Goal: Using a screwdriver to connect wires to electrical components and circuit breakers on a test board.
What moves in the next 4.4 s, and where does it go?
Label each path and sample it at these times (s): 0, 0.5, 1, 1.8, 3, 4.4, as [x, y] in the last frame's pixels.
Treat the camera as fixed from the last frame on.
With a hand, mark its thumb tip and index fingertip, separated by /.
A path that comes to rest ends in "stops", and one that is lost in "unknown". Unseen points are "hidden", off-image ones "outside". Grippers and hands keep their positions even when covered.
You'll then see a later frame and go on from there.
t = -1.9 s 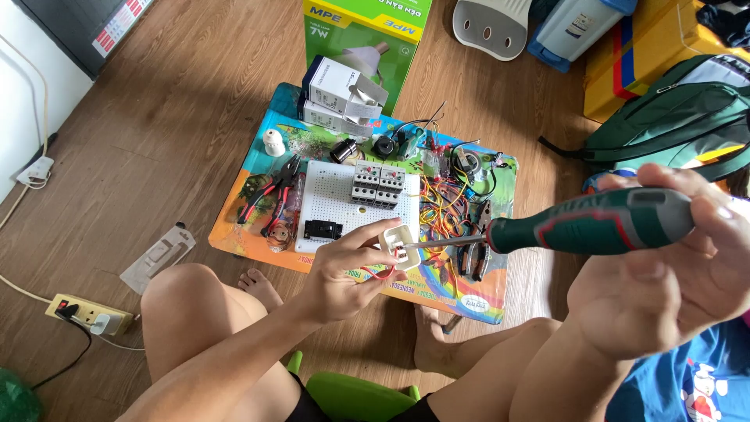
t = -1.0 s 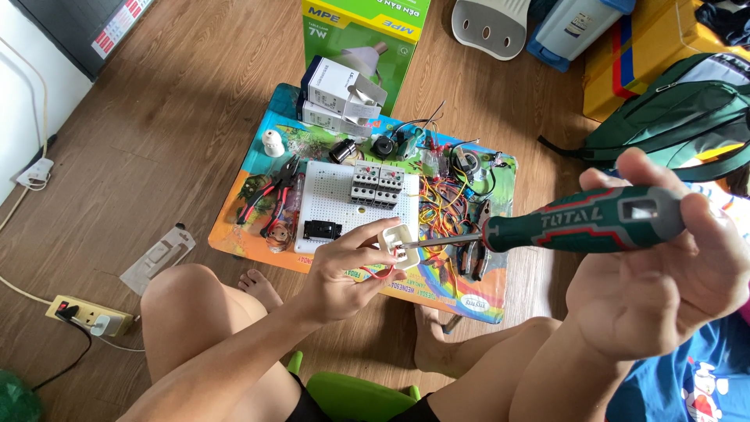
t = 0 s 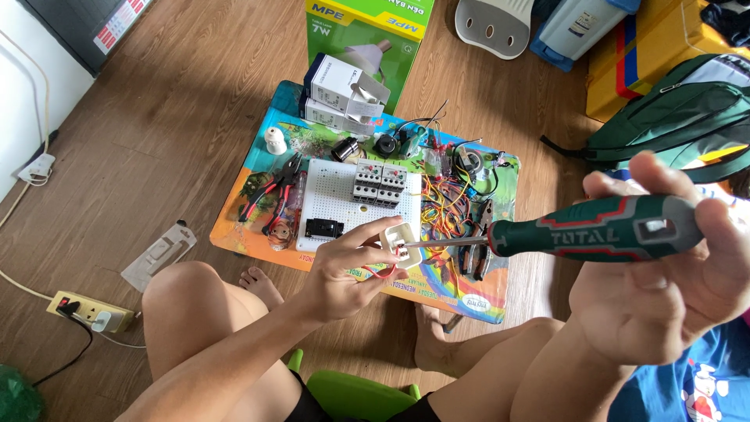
green and red screwdriver: [577, 232] [578, 233] [579, 229] [580, 233] [576, 226] [569, 212]
right hand: [653, 265]/[717, 209] [646, 265]/[712, 207] [638, 259]/[723, 194] [607, 268]/[721, 202] [603, 260]/[713, 194] [566, 243]/[696, 169]

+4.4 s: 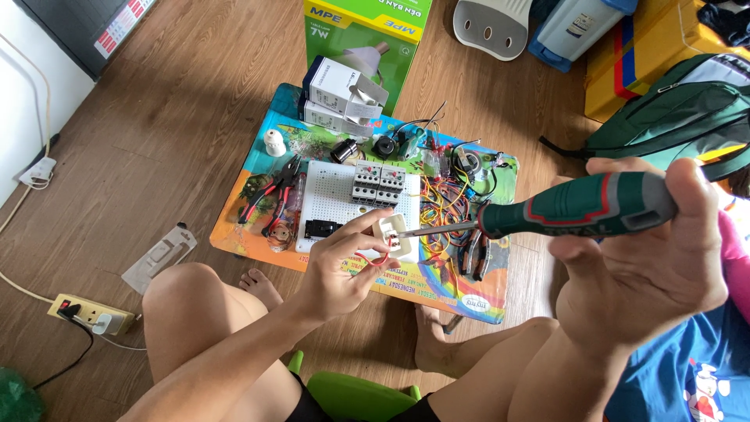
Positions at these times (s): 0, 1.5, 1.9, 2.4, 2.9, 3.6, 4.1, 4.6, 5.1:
green and red screwdriver: [562, 210] [565, 217] [563, 217] [564, 216] [567, 199] [538, 188] [448, 219] [456, 218] [467, 200]
small white switch housing: [393, 237] [397, 244] [398, 243] [402, 246] [404, 241] [400, 232] [400, 236] [408, 265] [411, 279]
short red wire: [375, 261] [380, 252] [381, 252] [386, 254] [385, 254] [377, 248] [385, 251] [394, 274] [400, 286]
left hand: [387, 257]/[387, 254] [395, 265]/[384, 258] [398, 267]/[383, 261] [396, 268]/[383, 264] [402, 269]/[391, 242] [400, 257]/[388, 226] [401, 254]/[392, 231] [412, 284]/[406, 264] [410, 297]/[410, 279]
right hand: [560, 241]/[685, 166] [566, 236]/[688, 179] [562, 243]/[686, 184] [561, 241]/[685, 180] [590, 211]/[702, 154] [509, 178]/[524, 150] [440, 236]/[442, 210] [458, 230]/[455, 220] [459, 214]/[464, 201]

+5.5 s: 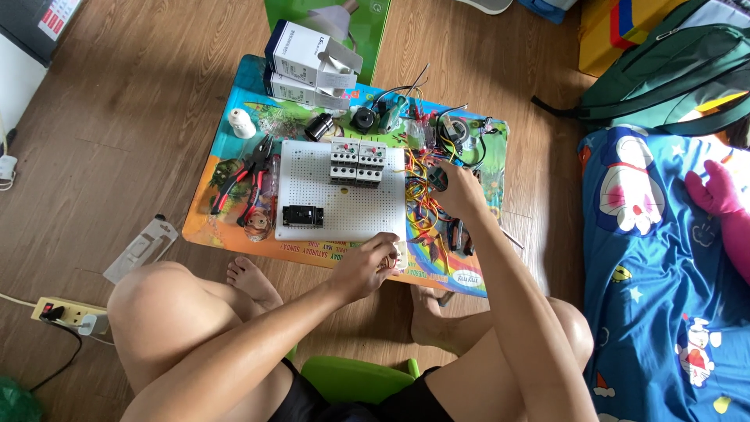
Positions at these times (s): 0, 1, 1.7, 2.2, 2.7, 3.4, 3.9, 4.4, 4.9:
green and red screwdriver: [441, 179] [456, 165] [482, 155] [473, 158] [453, 175] [457, 202] [436, 221] [433, 225] [430, 223]
small white switch housing: [396, 257] [402, 257] [419, 238] [418, 248] stops
short red wire: hidden hidden hidden [437, 177] [410, 201] [393, 208] [390, 216] [391, 221] [393, 225]
left hand: [394, 274]/[393, 261] [399, 272]/[392, 262] [417, 252]/[411, 246] [419, 248]/[411, 239] [411, 198]/[411, 197] [395, 210]/[400, 221] [392, 218]/[397, 231] [393, 224]/[394, 235] [392, 227]/[394, 232]
right hand: [431, 194]/[435, 172] [445, 177]/[456, 173] [457, 165]/[470, 166] [450, 177]/[457, 172] [424, 196]/[429, 184] [414, 206]/[419, 191] [406, 217]/[405, 207] [406, 219]/[401, 214] [405, 226]/[401, 217]

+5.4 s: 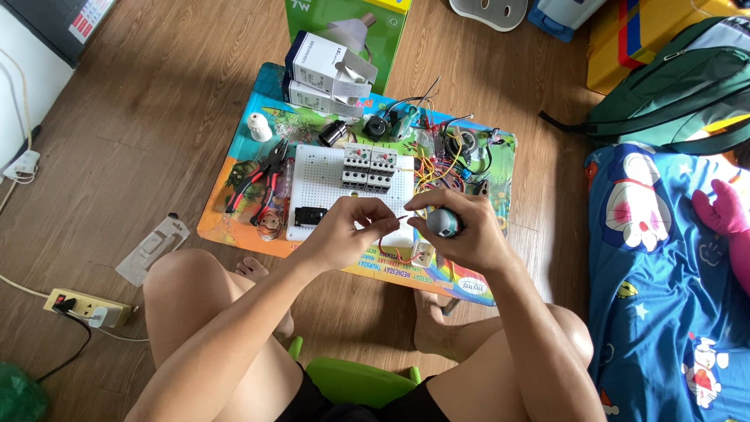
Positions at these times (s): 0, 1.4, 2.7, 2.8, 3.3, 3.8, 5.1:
short red wire: [386, 231] [381, 215] [393, 213] [393, 215] [391, 224] stops
left hand: [396, 224]/[397, 234] [388, 199]/[390, 206] [370, 193]/[401, 225] [378, 193]/[401, 232] [399, 223]/[404, 226] [397, 218]/[404, 224] [396, 212]/[399, 222]
right hand: [413, 222]/[411, 209] [414, 200]/[413, 184] [408, 213]/[412, 191] [406, 215]/[410, 195] [408, 216]/[421, 197] [406, 215]/[414, 195] [434, 224]/[426, 203]

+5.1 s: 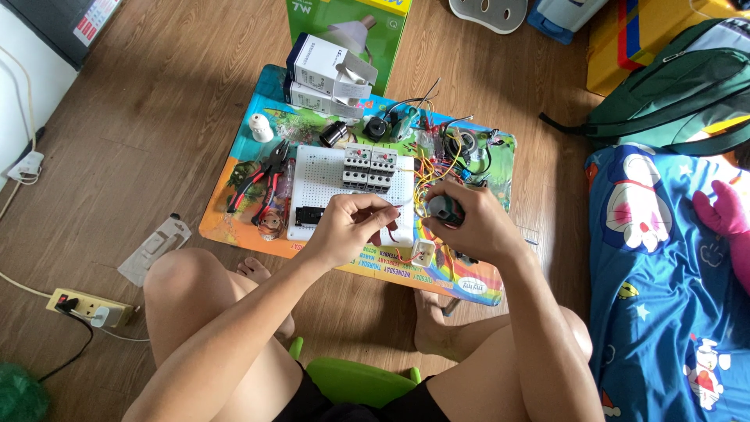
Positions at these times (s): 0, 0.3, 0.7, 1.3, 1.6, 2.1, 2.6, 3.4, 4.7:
green and red screwdriver: [446, 211] [432, 226] [427, 223] [450, 188] [445, 203] [433, 234] [461, 201] [455, 197] [450, 207]
small white switch housing: [423, 252] [423, 252] [423, 252] [423, 252] [423, 252] [419, 254] [416, 216] [396, 174] [391, 179]
short red wire: [398, 257] [398, 257] [398, 257] [398, 257] [398, 257] hidden hidden [384, 151] [378, 153]
short red wire: [388, 218] [386, 214] [390, 208] [379, 202] [382, 214] [374, 215] [360, 198] [358, 191] [357, 200]
left hand: [396, 210]/[399, 221] [390, 203]/[395, 210] [396, 214]/[398, 209] [389, 210]/[390, 215] [385, 218]/[390, 225] [377, 220]/[383, 224] [366, 199]/[375, 199] [384, 201]/[382, 196] [384, 201]/[382, 199]
right hand: [433, 223]/[426, 201] [408, 238]/[402, 220] [403, 234]/[399, 219] [427, 207]/[433, 182] [430, 220]/[434, 202] [424, 250]/[428, 227] [429, 216]/[443, 201] [408, 186]/[428, 174] [404, 191]/[426, 182]

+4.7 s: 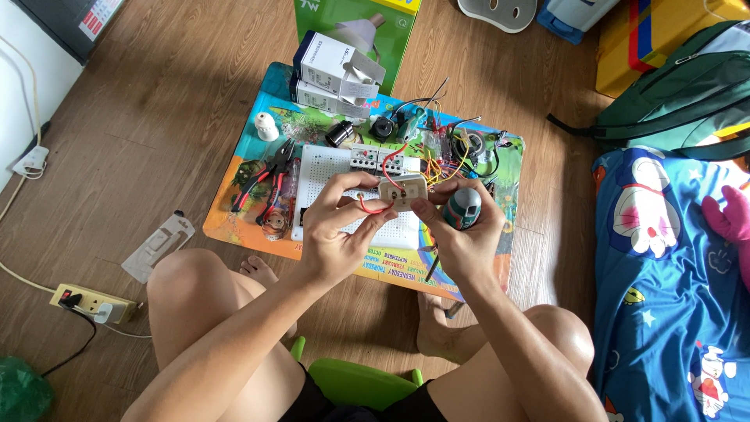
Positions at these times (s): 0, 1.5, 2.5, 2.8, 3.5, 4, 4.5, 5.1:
green and red screwdriver: [459, 216] [451, 221] [462, 213] [458, 216] [452, 217] [458, 206] [580, 228] [582, 214]
small white switch housing: [403, 193] [394, 198] [407, 194] [404, 195] [397, 202] [389, 201] [412, 217] [435, 237]
short red wire: [387, 161] [379, 167] [390, 160] [387, 161] [382, 169] [377, 167] [398, 186] [418, 208]
short red wire: [364, 207] [368, 230] [372, 219] [372, 221] [383, 235] [378, 229] [394, 237] [409, 254]
left hand: [392, 209]/[390, 207] [382, 214]/[375, 232] [393, 214]/[391, 212] [393, 211]/[392, 213] [391, 224]/[391, 230] [388, 218]/[385, 228] [405, 237]/[396, 243] [419, 255]/[405, 262]
right hand: [412, 199]/[435, 189] [405, 205]/[430, 196] [415, 198]/[438, 192] [412, 201]/[434, 194] [406, 209]/[428, 200] [429, 202]/[440, 181] [615, 233]/[664, 188] [598, 218]/[663, 178]

